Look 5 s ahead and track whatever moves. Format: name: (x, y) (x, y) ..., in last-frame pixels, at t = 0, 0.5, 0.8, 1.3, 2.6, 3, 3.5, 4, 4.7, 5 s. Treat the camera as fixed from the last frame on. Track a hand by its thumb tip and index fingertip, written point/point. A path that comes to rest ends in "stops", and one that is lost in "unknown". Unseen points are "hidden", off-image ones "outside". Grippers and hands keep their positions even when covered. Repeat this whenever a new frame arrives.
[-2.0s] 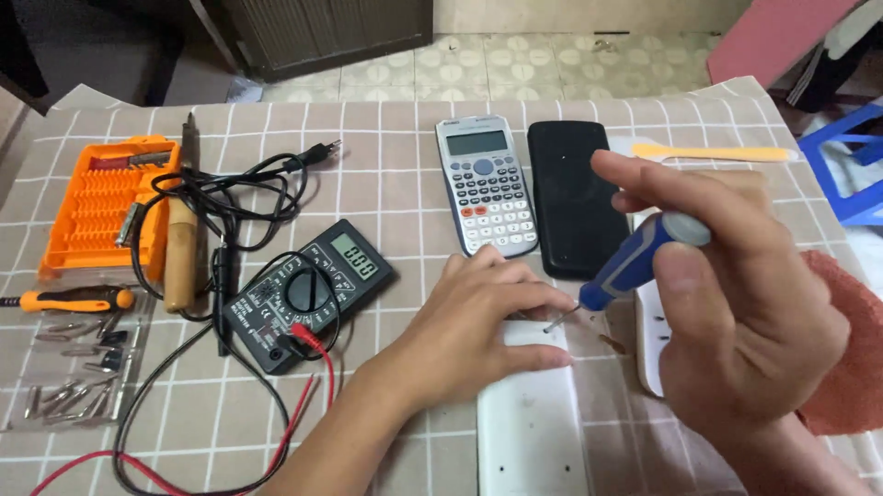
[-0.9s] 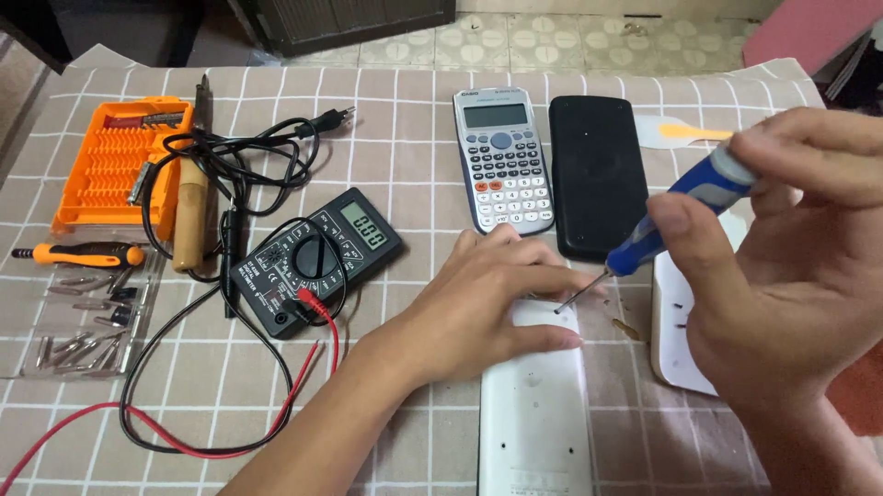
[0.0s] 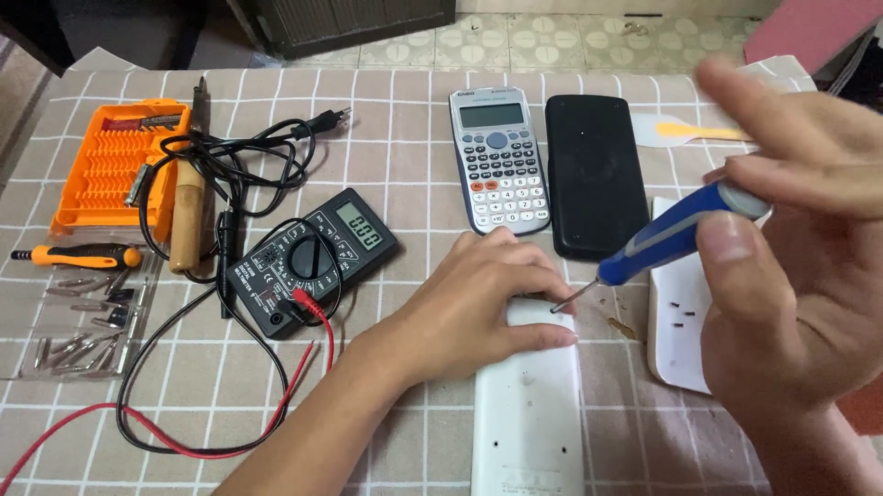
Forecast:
left hand: (575, 344)/(573, 315) (577, 346)/(574, 317) (577, 347)/(572, 318) (597, 332)/(595, 301) (616, 352)/(595, 269) (624, 338)/(603, 272) (620, 321)/(598, 288) (608, 310)/(602, 288) (599, 298)/(597, 289) (606, 328)/(600, 278)
right hand: (719, 214)/(742, 179) (707, 202)/(722, 162) (664, 186)/(729, 159) (682, 198)/(697, 160) (689, 190)/(698, 137) (681, 199)/(730, 168) (658, 223)/(723, 198) (706, 218)/(730, 179) (689, 208)/(736, 185) (689, 220)/(731, 194)

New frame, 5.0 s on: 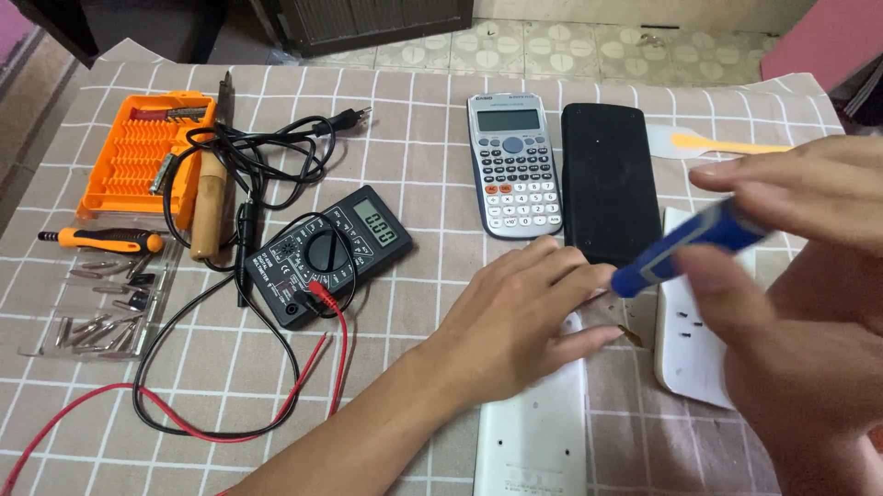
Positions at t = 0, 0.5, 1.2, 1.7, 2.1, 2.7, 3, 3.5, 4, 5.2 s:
blue and grey screwdriver: (661, 259) (664, 247) (662, 251) (661, 255) (671, 245) (668, 243) (659, 245) (658, 240) (668, 245) (678, 245)
left hand: (615, 334)/(611, 285) (610, 341)/(607, 279) (608, 335)/(607, 283) (605, 335)/(607, 279) (594, 327)/(589, 277) (578, 344)/(558, 312) (575, 354)/(564, 314) stops
right hand: (704, 230)/(747, 206) (738, 213)/(752, 152) (711, 224)/(743, 173) (645, 241)/(738, 180) (668, 226)/(749, 168) (734, 215)/(738, 159) (692, 202)/(738, 158) (660, 222)/(727, 147) (711, 209)/(750, 172) (654, 225)/(803, 177)

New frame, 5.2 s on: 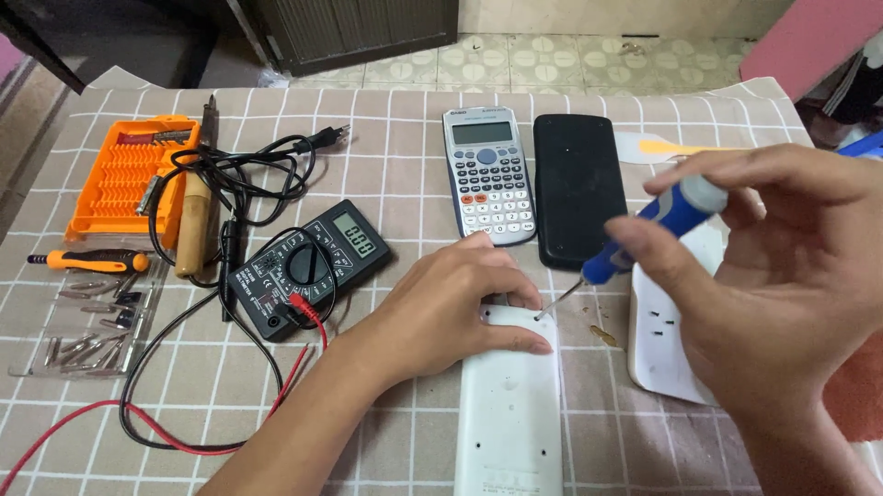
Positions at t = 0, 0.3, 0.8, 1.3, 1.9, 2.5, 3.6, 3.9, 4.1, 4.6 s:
blue and grey screwdriver: (628, 245) (629, 245) (628, 237) (628, 249) (625, 249) (618, 241) (630, 236) (632, 235) (651, 232) (652, 234)
right hand: (606, 228)/(731, 179) (656, 227)/(726, 175) (640, 223)/(711, 179) (634, 232)/(674, 173) (627, 209)/(679, 158) (630, 204)/(686, 136) (669, 200)/(700, 156) (682, 194)/(713, 158) (732, 179)/(757, 141) (724, 179)/(746, 147)

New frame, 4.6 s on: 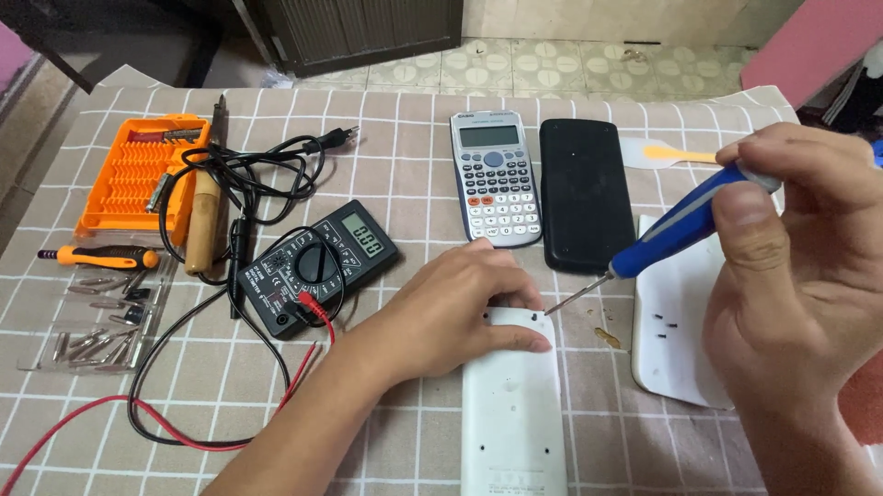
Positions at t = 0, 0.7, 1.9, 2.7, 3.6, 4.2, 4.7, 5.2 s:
blue and grey screwdriver: (662, 237) (661, 240) (640, 244) (640, 247) (632, 241) (628, 281) (629, 269) (629, 277)
right hand: (735, 185)/(757, 154) (729, 189)/(755, 160) (706, 193)/(724, 169) (721, 225)/(712, 176) (651, 209)/(692, 160) (654, 263)/(668, 221) (657, 248)/(669, 186) (669, 248)/(618, 190)

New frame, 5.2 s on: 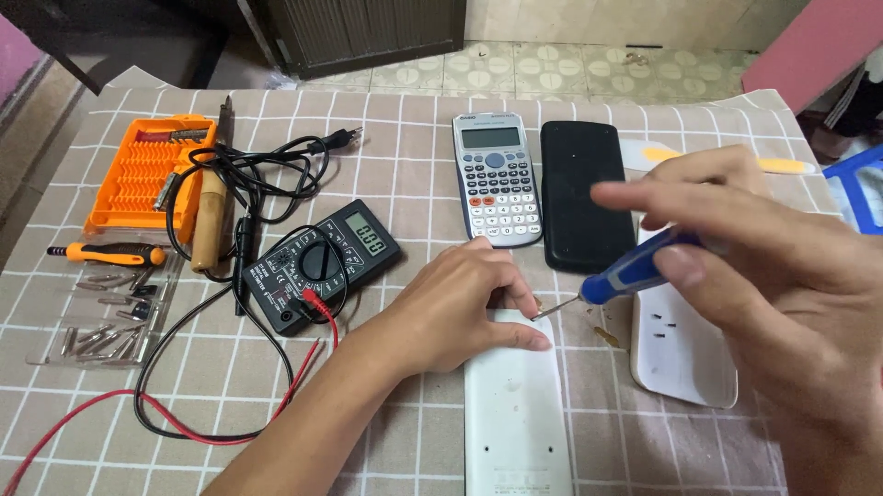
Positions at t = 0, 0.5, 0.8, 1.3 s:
right hand: (664, 246)/(615, 189) (637, 252)/(614, 184) (650, 260)/(678, 205) (673, 238)/(674, 196)

